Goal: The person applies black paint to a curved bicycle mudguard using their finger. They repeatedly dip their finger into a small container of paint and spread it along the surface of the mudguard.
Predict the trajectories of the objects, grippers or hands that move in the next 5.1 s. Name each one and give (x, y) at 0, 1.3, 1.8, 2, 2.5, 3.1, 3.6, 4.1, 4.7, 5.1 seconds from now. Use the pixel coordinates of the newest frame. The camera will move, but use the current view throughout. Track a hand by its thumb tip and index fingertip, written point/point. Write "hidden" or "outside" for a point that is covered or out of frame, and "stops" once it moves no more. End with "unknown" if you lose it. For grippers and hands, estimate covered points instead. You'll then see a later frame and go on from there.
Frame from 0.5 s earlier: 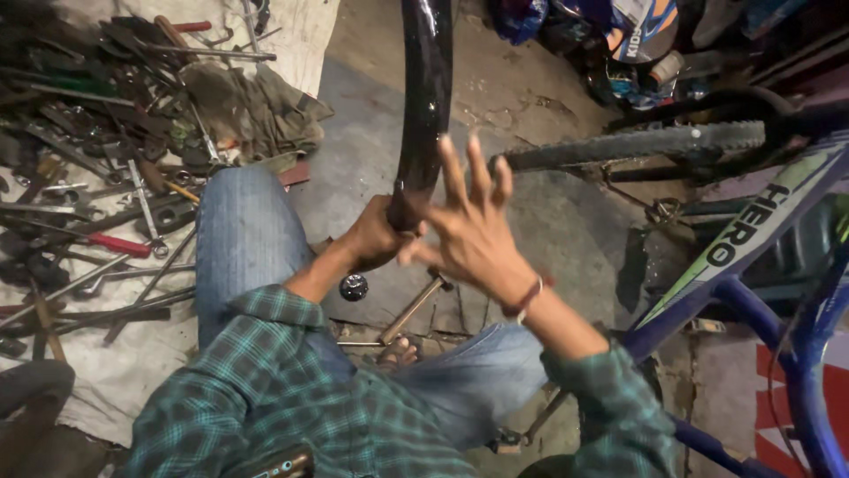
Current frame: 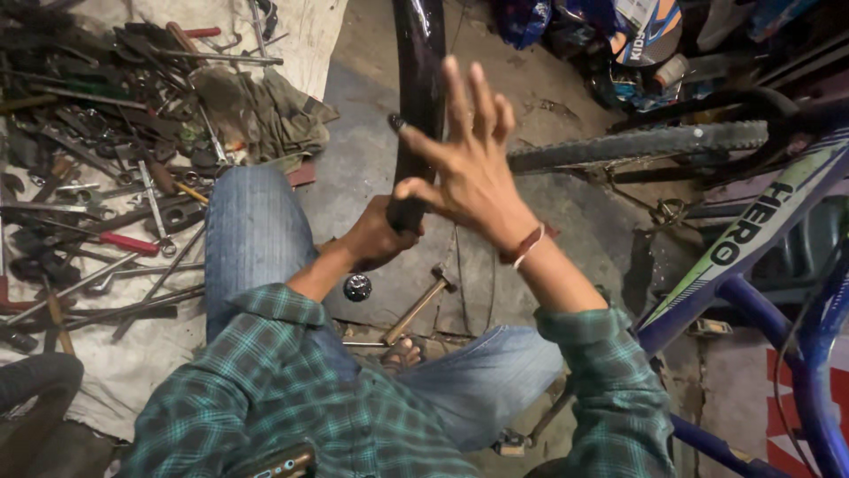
curved black bicycle mudguard: (422, 93) (462, 92) (451, 89) (436, 90) (435, 90) (433, 90) (431, 94) (431, 108) (407, 179) (387, 181)
left hand: (416, 238)/(422, 222) (426, 264)/(433, 248) (418, 257)/(426, 243) (413, 254)/(420, 236) (410, 259)/(423, 240) (406, 261)/(420, 243) (404, 261)/(417, 242) (409, 264)/(419, 242) (399, 259)/(417, 225) (384, 249)/(382, 224)
right hand: (394, 202)/(403, 148) (436, 189)/(433, 130) (417, 269)/(422, 210) (431, 259)/(441, 204) (435, 157)/(437, 99) (444, 165)/(436, 109) (425, 232)/(424, 178) (412, 259)/(417, 212) (398, 264)/(410, 244) (371, 273)/(377, 236)

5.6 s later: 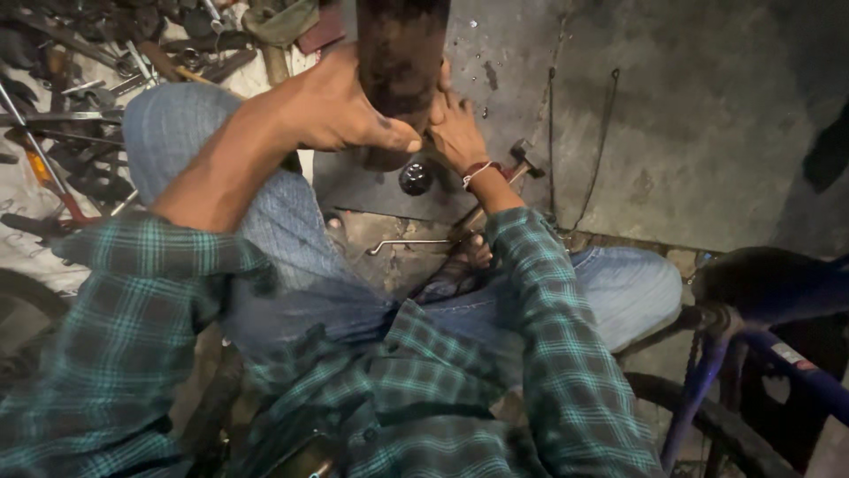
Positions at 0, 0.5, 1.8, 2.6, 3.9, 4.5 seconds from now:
curved black bicycle mudguard: (402, 20) outside outside outside outside outside
left hand: (412, 151)/(429, 89) (406, 167)/(426, 109) (475, 176)/(495, 143) (470, 161)/(481, 132) (417, 140)/(436, 84) (415, 170)/(440, 140)
right hand: (423, 123)/(425, 81) (420, 126)/(421, 90) (422, 125)/(410, 98) (415, 139)/(411, 105) (461, 116)/(473, 74) outside

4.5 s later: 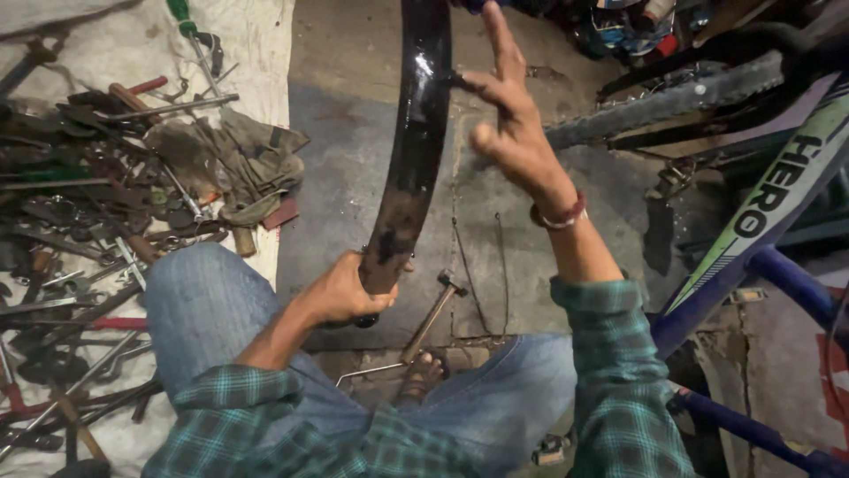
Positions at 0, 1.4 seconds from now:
right hand: (469, 133)/(448, 87) (464, 179)/(452, 125)

